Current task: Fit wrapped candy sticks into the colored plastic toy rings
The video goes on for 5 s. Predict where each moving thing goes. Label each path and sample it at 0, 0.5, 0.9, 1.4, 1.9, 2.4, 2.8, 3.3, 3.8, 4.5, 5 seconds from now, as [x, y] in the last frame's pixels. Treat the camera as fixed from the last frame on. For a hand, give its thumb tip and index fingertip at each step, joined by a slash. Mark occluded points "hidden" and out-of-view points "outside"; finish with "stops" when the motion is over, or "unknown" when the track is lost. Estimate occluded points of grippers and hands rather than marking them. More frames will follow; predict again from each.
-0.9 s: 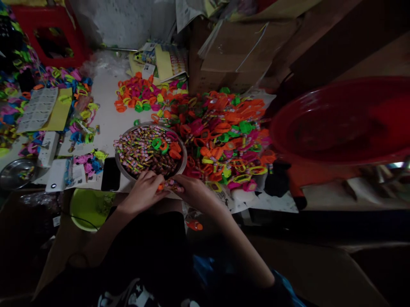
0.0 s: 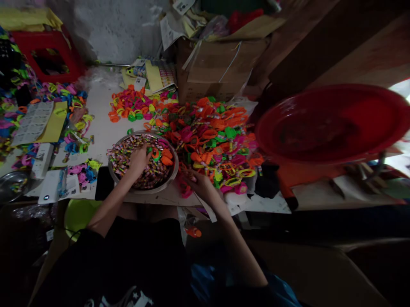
green toy ring: [151, 151] [144, 168] [145, 174] [139, 187] [141, 192] [145, 195] [146, 199] [148, 204] [195, 125] stops
orange toy ring: hidden hidden [152, 154] [152, 154] [152, 154] [152, 154] [152, 154] [152, 154] [153, 153] [146, 158] [157, 173]
small bunch of wrapped candy sticks: [191, 177] [173, 181] [169, 182] [167, 191] [167, 195] [165, 206] [162, 209] [165, 208] [250, 161] [175, 176] [176, 178]
left hand: [151, 152]/[150, 146] [151, 171]/[146, 164] [149, 182]/[145, 179] [149, 188]/[141, 180] [151, 195]/[145, 184] [151, 196]/[150, 184] [152, 200]/[152, 194] [155, 211]/[154, 202] [158, 154]/[153, 151] [153, 158]/[148, 153] [159, 178]/[160, 172]
right hand: [184, 176]/[182, 174] [168, 183]/[163, 174] [163, 184]/[159, 177] [158, 192]/[151, 180] [160, 194]/[150, 183] [169, 203]/[152, 190] [164, 207]/[153, 199] [165, 212]/[157, 209] [235, 155]/[228, 149] [171, 175]/[171, 177] [168, 180]/[163, 172]

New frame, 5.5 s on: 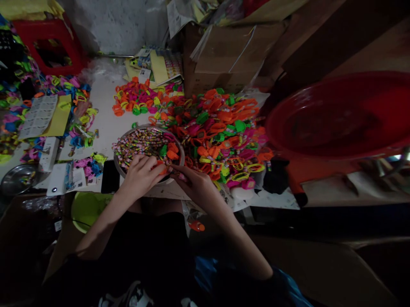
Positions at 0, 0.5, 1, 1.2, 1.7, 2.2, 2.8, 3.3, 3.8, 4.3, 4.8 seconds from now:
orange toy ring: [163, 169] [156, 170] [165, 191] [176, 198] hidden hidden hidden hidden hidden hidden hidden
green toy ring: [163, 151] [163, 151] [163, 151] [163, 151] [165, 149] [171, 156] [170, 166] [166, 171] [158, 176] [157, 196] [151, 204]
small bunch of wrapped candy sticks: [181, 176] [175, 181] [179, 190] [194, 195] [235, 161] [192, 165] [191, 171] [186, 178] [175, 179] [173, 195] [167, 202]
left hand: [165, 172]/[162, 169] [163, 176]/[165, 170] [170, 192]/[171, 190] [176, 190]/[178, 178] [166, 156]/[161, 146] [175, 162]/[175, 150] [172, 170]/[175, 162] [171, 176]/[172, 169] [165, 181]/[166, 176] [164, 198]/[162, 193] [159, 206]/[156, 204]
right hand: [175, 177]/[167, 167] [172, 181]/[162, 175] [175, 192]/[175, 196] [191, 199]/[193, 204] [226, 158]/[221, 157] [185, 165]/[183, 161] [182, 171]/[179, 167] [177, 179]/[170, 173] [168, 182]/[164, 176] [168, 197]/[164, 195] [161, 206]/[157, 206]

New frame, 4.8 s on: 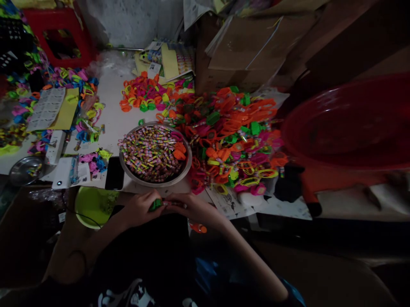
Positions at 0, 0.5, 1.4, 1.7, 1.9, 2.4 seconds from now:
green toy ring: [156, 204] [242, 100] hidden hidden hidden hidden
left hand: [164, 207]/[161, 205] [138, 202]/[138, 204] [137, 182]/[140, 185] stops
right hand: [166, 207]/[162, 206] [222, 158]/[223, 147] [171, 165]/[166, 161] [167, 163]/[163, 163] [166, 162]/[164, 159] [166, 165]/[159, 163]

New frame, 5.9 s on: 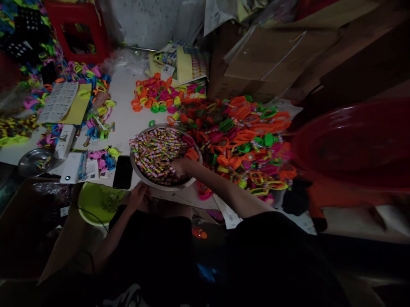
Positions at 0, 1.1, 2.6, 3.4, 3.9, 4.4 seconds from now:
left hand: [148, 186]/[148, 189] [152, 188]/[151, 191] [183, 179]/[178, 177] [178, 184]/[183, 157] [181, 182]/[184, 163] [176, 167]/[181, 165]

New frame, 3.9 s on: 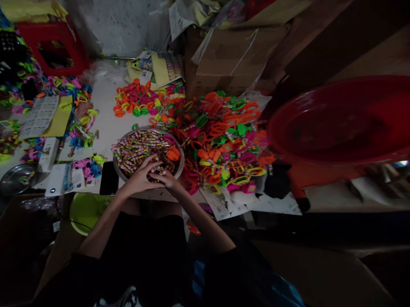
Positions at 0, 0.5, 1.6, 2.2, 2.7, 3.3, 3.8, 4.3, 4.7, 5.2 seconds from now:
handful of wrapped candy sticks: [159, 172] [159, 173] [170, 160] [208, 183] [194, 191] [189, 195] [185, 202] [182, 200] [187, 194] [192, 191]
left hand: [161, 182]/[163, 163] [155, 167]/[160, 165] [159, 181]/[161, 179] [182, 204]/[187, 203] [184, 191]/[185, 188] [184, 206]/[185, 188] [183, 210]/[192, 190] [183, 210]/[189, 195] [185, 201]/[188, 183] [164, 169]/[163, 169]
right hand: [150, 175]/[150, 174] [149, 175]/[151, 175] [165, 159]/[170, 161] [204, 183]/[206, 176] [190, 190]/[190, 196] [184, 191]/[185, 193] [178, 197]/[178, 194] unknown

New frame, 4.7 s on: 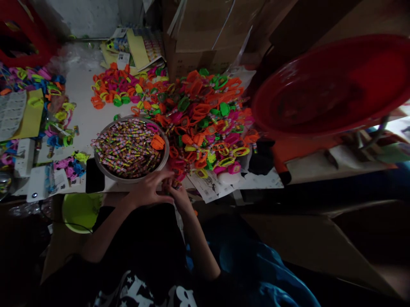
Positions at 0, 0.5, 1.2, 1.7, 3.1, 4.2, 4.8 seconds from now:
orange toy ring: [156, 145] [156, 145] [156, 145] [155, 143] [144, 168] [135, 185] [128, 182]
handful of wrapped candy sticks: [171, 183] [175, 181] [173, 171] [173, 173] [166, 181] [156, 188] [148, 185]
left hand: [169, 191]/[170, 173] [148, 162]/[147, 162] [167, 171]/[168, 166] [151, 144]/[154, 138] [151, 174]/[147, 168] [140, 188]/[139, 182] [137, 184]/[134, 182]
right hand: [164, 184]/[167, 185] [168, 178]/[170, 182] [171, 169]/[172, 166] [166, 172]/[168, 172] [164, 178]/[150, 171] [155, 190]/[142, 183] [154, 184]/[139, 181]

